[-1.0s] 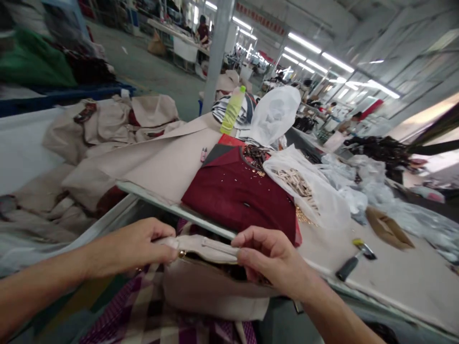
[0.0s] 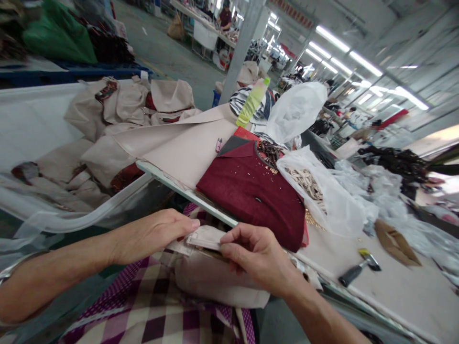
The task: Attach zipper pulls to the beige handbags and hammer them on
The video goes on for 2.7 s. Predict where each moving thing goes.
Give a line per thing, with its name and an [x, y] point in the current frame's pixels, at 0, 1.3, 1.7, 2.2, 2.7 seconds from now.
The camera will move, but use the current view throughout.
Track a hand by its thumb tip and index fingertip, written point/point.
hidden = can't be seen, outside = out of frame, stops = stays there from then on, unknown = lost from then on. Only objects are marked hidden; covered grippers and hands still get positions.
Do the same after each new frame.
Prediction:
beige handbag: [219, 270] [233, 251] [239, 234] [247, 232] [240, 245]
beige zipper pull strip: [204, 248] [246, 215] hidden hidden hidden
left hand: [201, 224]/[179, 243] [238, 224]/[249, 201] [240, 207]/[251, 198] [240, 209]/[251, 191] [240, 210]/[251, 197]
right hand: [224, 248]/[223, 250] [243, 222]/[244, 226] [256, 204]/[253, 203] [343, 264]/[354, 269] [356, 290]/[365, 287]

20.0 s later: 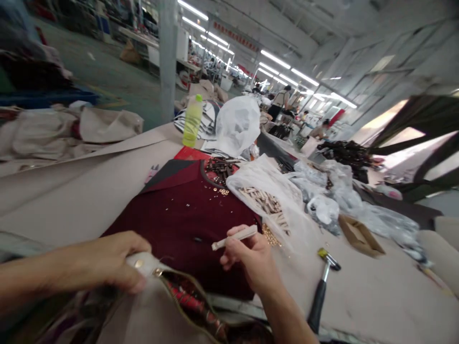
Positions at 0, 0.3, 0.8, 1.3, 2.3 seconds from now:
beige handbag: [165, 311] outside outside outside [142, 302]
beige zipper pull strip: [235, 237] [195, 287] [152, 338] [182, 307] [227, 272]
left hand: [135, 290]/[134, 286] [133, 299]/[120, 298] [127, 306]/[107, 312] [124, 311]/[108, 313] [139, 224]/[117, 234]
right hand: [226, 236]/[226, 236] [170, 292]/[176, 292] outside/[130, 333] [151, 317]/[159, 313] [214, 265]/[220, 274]

